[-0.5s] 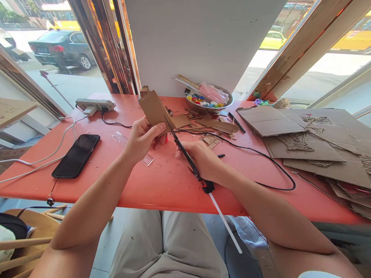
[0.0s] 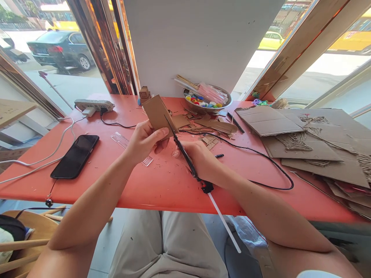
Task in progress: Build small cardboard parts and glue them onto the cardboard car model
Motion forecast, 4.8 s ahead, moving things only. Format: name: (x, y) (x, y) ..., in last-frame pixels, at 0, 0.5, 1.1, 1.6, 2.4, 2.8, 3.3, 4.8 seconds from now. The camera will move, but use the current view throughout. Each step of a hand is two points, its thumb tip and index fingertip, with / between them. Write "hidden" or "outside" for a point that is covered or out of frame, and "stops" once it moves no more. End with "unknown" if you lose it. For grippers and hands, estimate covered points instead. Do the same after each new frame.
small rectangular cardboard piece: (159, 117) (163, 125) (165, 129) (163, 132) (170, 141) (169, 136) (167, 135) (155, 131)
black-handled scissors: (176, 138) (178, 141) (180, 142) (177, 142) (180, 140) (185, 130) (210, 112) (227, 112)
left hand: (176, 132)/(159, 139) (175, 122)/(159, 135) (179, 124)/(162, 140) (170, 115)/(153, 136) (183, 126)/(165, 145) (177, 123)/(164, 140) (177, 125)/(173, 128) (170, 120)/(166, 120)
right hand: (162, 147)/(182, 159) (161, 148)/(178, 156) (162, 147)/(179, 163) (159, 148)/(179, 161) (164, 142)/(172, 164) (169, 132)/(187, 153) (210, 99)/(197, 130) (205, 113)/(214, 123)

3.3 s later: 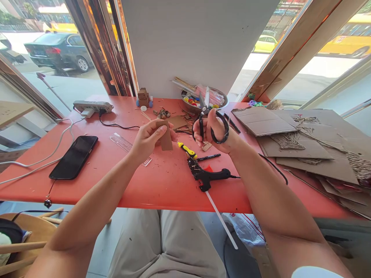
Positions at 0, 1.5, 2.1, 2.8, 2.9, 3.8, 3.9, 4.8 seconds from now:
small rectangular cardboard piece: (165, 135) (153, 131) (143, 125) (143, 125) (143, 125) (144, 125) (144, 125) (139, 122)
black-handled scissors: (206, 112) (223, 113) (220, 119) hidden hidden (225, 120) (230, 118) (196, 113)
left hand: (174, 125)/(171, 128) (168, 120)/(164, 120) (146, 100)/(147, 122) (142, 96)/(148, 121) (139, 94)/(148, 120) (150, 103)/(146, 121) (151, 104)/(147, 121) (148, 114)/(140, 115)
right hand: (205, 100)/(194, 130) (202, 114)/(211, 123) (217, 129)/(218, 128) unknown

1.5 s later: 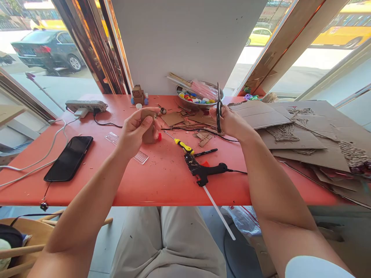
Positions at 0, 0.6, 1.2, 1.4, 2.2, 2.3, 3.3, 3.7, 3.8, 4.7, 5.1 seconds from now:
small rectangular cardboard piece: (148, 128) (137, 123) (137, 122) (137, 123) (139, 123) (139, 123) (134, 120) (131, 117) (133, 119) (145, 121) (138, 118)
black-handled scissors: (219, 107) (216, 114) hidden hidden (222, 115) (226, 113) (192, 109) (174, 110) (181, 106) (184, 78) (167, 114)
long tapered cardboard scrap: (203, 120) (203, 120) hidden hidden (213, 118) (212, 116) (208, 120) stops
wide angular cardboard piece: (172, 119) (172, 119) (172, 119) (172, 119) (172, 119) (172, 119) (172, 119) (166, 117) (168, 113) (145, 95) (131, 118)
left hand: (162, 116)/(159, 117) (139, 97)/(141, 120) (134, 93)/(143, 119) (132, 91)/(142, 118) (144, 100)/(141, 118) (145, 102)/(142, 118) (143, 112)/(134, 113) (133, 102)/(132, 112) (134, 104)/(132, 112) (149, 112)/(137, 119) (134, 101)/(130, 114)
right hand: (198, 109)/(207, 119) (214, 124)/(215, 123) unknown

